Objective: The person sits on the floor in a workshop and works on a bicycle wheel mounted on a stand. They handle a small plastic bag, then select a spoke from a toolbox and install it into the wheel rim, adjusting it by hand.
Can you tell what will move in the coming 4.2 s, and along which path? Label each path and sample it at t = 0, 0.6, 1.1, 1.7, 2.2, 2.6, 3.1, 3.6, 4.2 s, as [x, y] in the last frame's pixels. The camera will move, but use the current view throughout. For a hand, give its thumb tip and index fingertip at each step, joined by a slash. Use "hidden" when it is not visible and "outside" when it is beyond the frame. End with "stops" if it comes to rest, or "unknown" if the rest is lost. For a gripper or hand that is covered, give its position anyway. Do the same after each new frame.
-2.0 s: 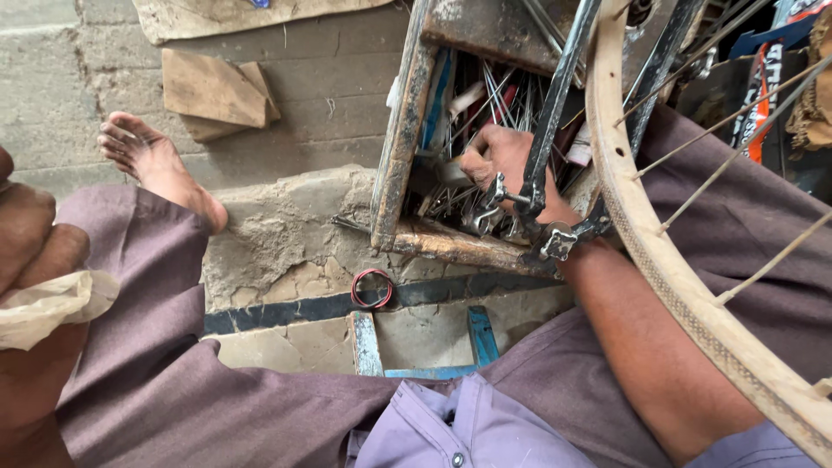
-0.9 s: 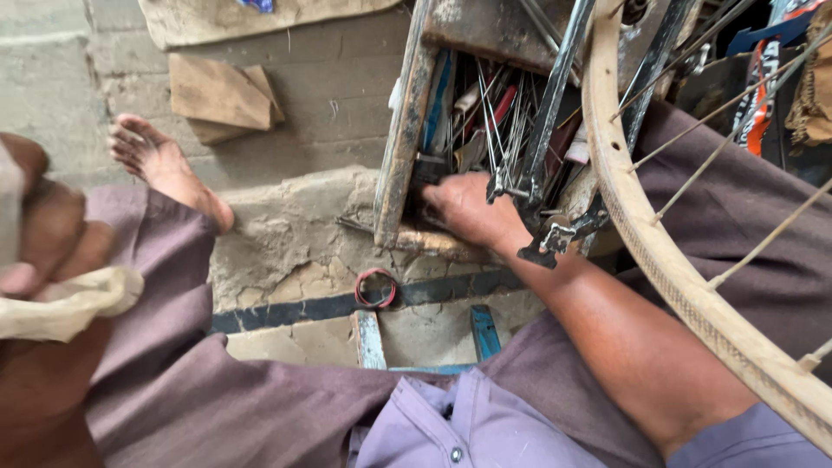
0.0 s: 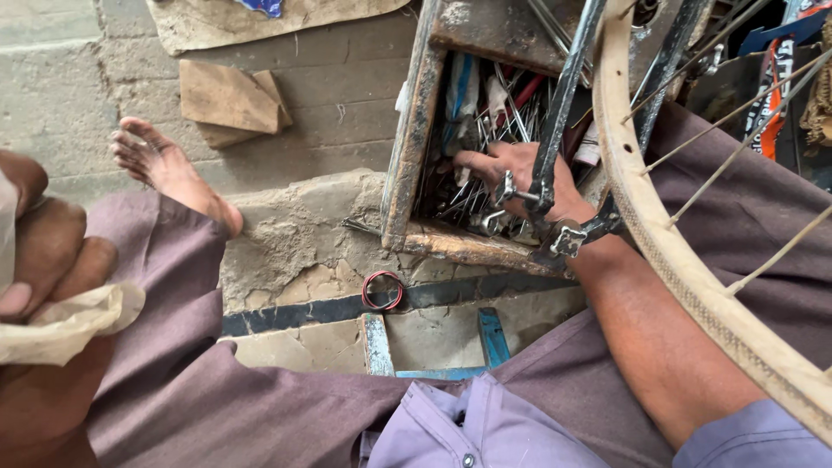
small translucent plastic bag: [65, 322] [66, 333] [60, 347] [66, 360] [62, 364] [59, 363] [55, 360] [10, 232] [241, 260]
left hand: outside outside/[1, 258] outside/[6, 276] outside/[23, 286] [4, 273]/[33, 275] [34, 291]/[58, 286] outside/[19, 281] outside [182, 232]/[188, 185]
right hand: [493, 174]/[461, 155] [456, 176]/[451, 150] [472, 193]/[464, 189] [499, 223]/[498, 218] [475, 216]/[469, 206] [476, 165]/[461, 156] [471, 164]/[461, 163] [483, 145]/[478, 142] [412, 247]/[409, 247]

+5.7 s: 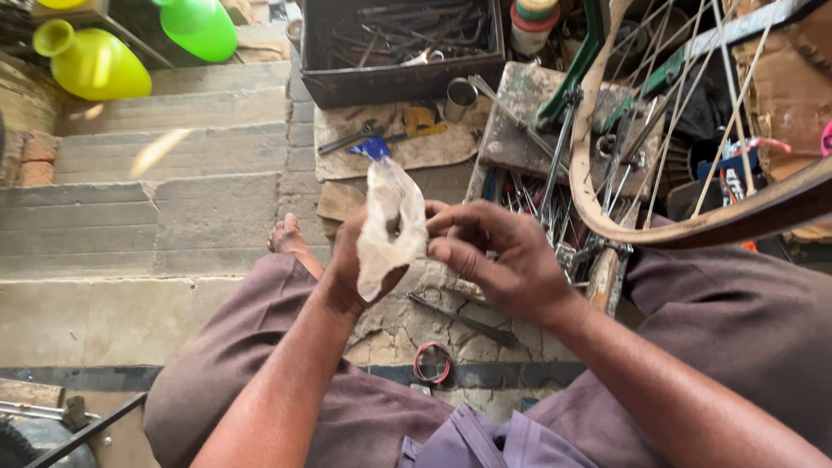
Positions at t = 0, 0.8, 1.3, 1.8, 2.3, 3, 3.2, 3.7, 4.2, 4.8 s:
small translucent plastic bag: [391, 224] [442, 195] [426, 195] [438, 200] [426, 195] [462, 227] [471, 199] [464, 205] [456, 208] [457, 218]
left hand: [400, 218]/[428, 212] [416, 206]/[432, 205] [408, 202]/[438, 212] [420, 211]/[437, 208] [395, 206]/[419, 196] [422, 218]/[432, 190] [424, 236]/[425, 189] [421, 217]/[421, 196] [423, 240]/[424, 200] [445, 250]/[428, 192]
right hand: [436, 253]/[428, 231] [469, 208]/[467, 195] [451, 227]/[460, 205] [447, 230]/[464, 198] [473, 209]/[478, 190] [453, 241]/[444, 234] [469, 229]/[464, 222] [463, 229]/[453, 226] [456, 239]/[451, 227] [451, 247]/[444, 240]

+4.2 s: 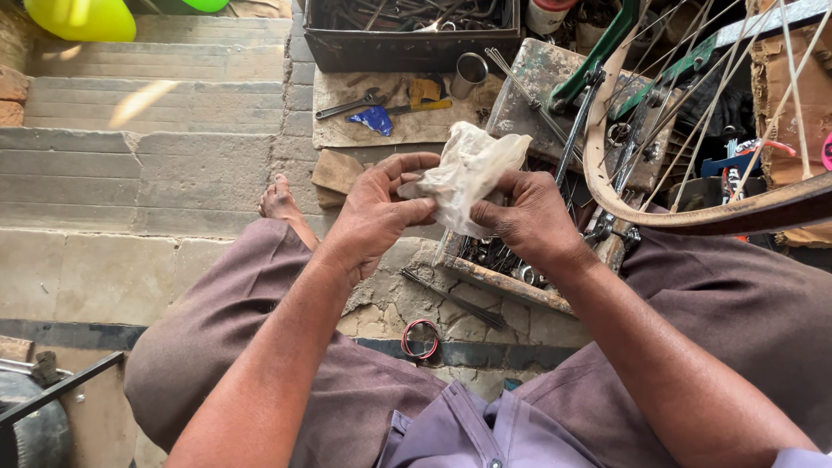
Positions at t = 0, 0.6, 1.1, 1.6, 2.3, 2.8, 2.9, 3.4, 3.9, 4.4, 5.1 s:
small translucent plastic bag: [471, 175] [472, 185] [454, 192] [451, 195] [451, 193] [448, 192] [449, 191] [440, 183] [429, 211] [418, 272] [407, 325]
left hand: [434, 205]/[437, 164] [458, 217]/[441, 156] [441, 218]/[439, 162] [441, 211]/[449, 183] [443, 210]/[441, 173] [431, 211]/[435, 171] [430, 210]/[433, 171] [421, 198]/[425, 164] [420, 219]/[423, 181] [395, 274]/[405, 262] [468, 236]/[479, 252]
right hand: [467, 208]/[462, 195] [463, 216]/[455, 208] [487, 183]/[458, 194] [460, 211]/[447, 195] [461, 207]/[452, 197] [483, 188]/[463, 190] [477, 192]/[460, 193] [467, 206]/[456, 192] [450, 229]/[443, 225] [453, 259]/[447, 256] [478, 281]/[477, 261]

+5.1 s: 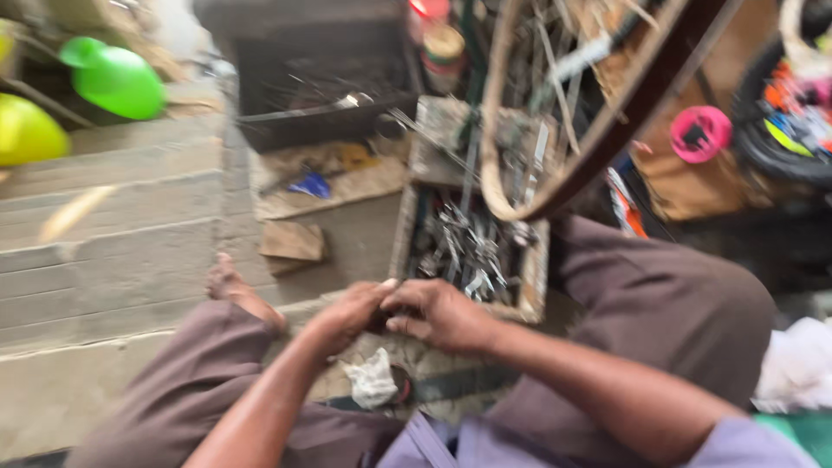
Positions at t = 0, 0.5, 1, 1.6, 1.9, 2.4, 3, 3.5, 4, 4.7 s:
long steel spoke: hidden hidden hidden hidden [400, 236] [375, 215] [390, 210] [380, 217] [400, 214] [424, 191]
left hand: [387, 289]/[403, 302] [354, 275]/[361, 265] [317, 272]/[327, 266] [307, 262]/[317, 257] [311, 233]/[325, 233] [339, 234]/[349, 229] [329, 238]/[341, 232] [324, 249]/[336, 237] [325, 252]/[335, 241] [306, 260]/[325, 251]
right hand: [393, 332]/[390, 312] [525, 223]/[522, 219] [546, 176]/[541, 172] [518, 180]/[498, 184] [428, 213]/[420, 211] [407, 205]/[402, 203] [430, 182]/[424, 179] [373, 217]/[371, 201] [354, 227]/[365, 227] [345, 233]/[349, 230]

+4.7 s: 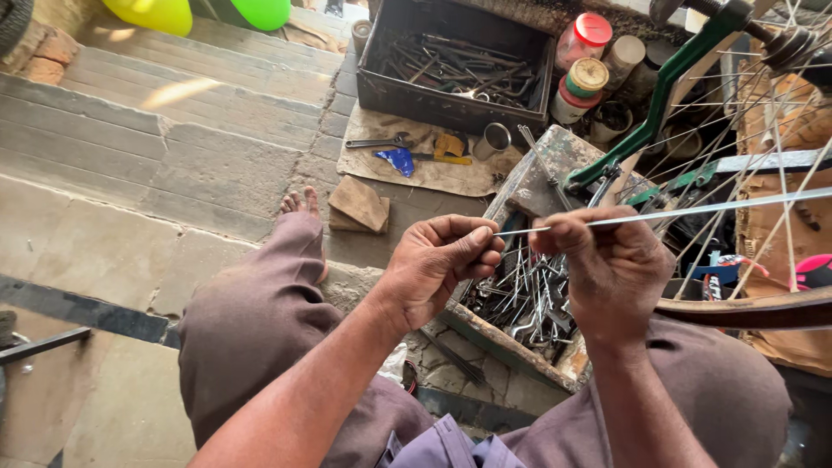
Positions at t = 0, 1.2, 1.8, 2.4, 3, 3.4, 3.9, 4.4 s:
long steel spoke: [657, 216] [651, 207] [657, 194] [681, 190] [666, 220] outside outside outside
left hand: [476, 225]/[492, 225] [479, 213]/[493, 247] [478, 218]/[504, 230] [474, 222]/[492, 222] [482, 231]/[503, 238] [469, 227]/[478, 221] [441, 220]/[448, 232] [514, 197]/[514, 201]
right hand: [568, 221]/[561, 219] [575, 214]/[566, 211] [553, 214]/[545, 209] [560, 214]/[552, 208] [563, 229]/[560, 227] outside outside outside

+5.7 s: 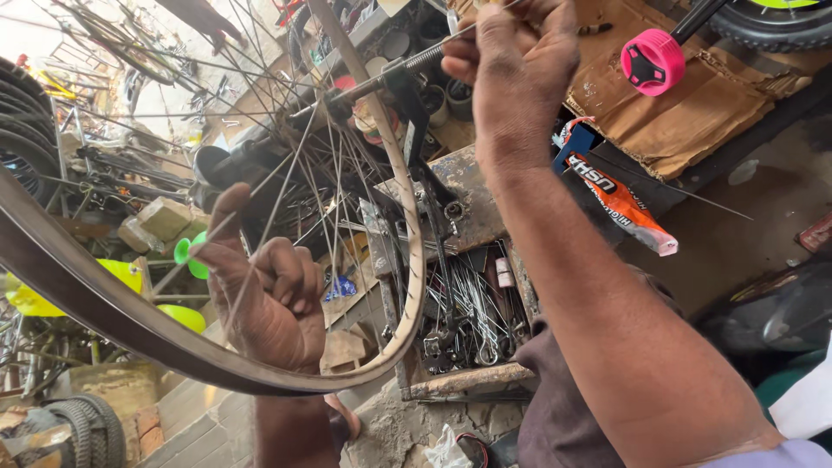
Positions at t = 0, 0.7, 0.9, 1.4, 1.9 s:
long steel spoke: [435, 47] [445, 57] [436, 90] [425, 89] [409, 92]
left hand: [198, 258]/[243, 192] [233, 251]/[260, 180] [244, 251]/[270, 183] [292, 269]/[297, 199] [276, 259]/[309, 206]
right hand: [492, 3]/outside [483, 38]/[496, 32] [463, 85]/[469, 79] [459, 82]/[455, 82] [435, 86]/[434, 94]

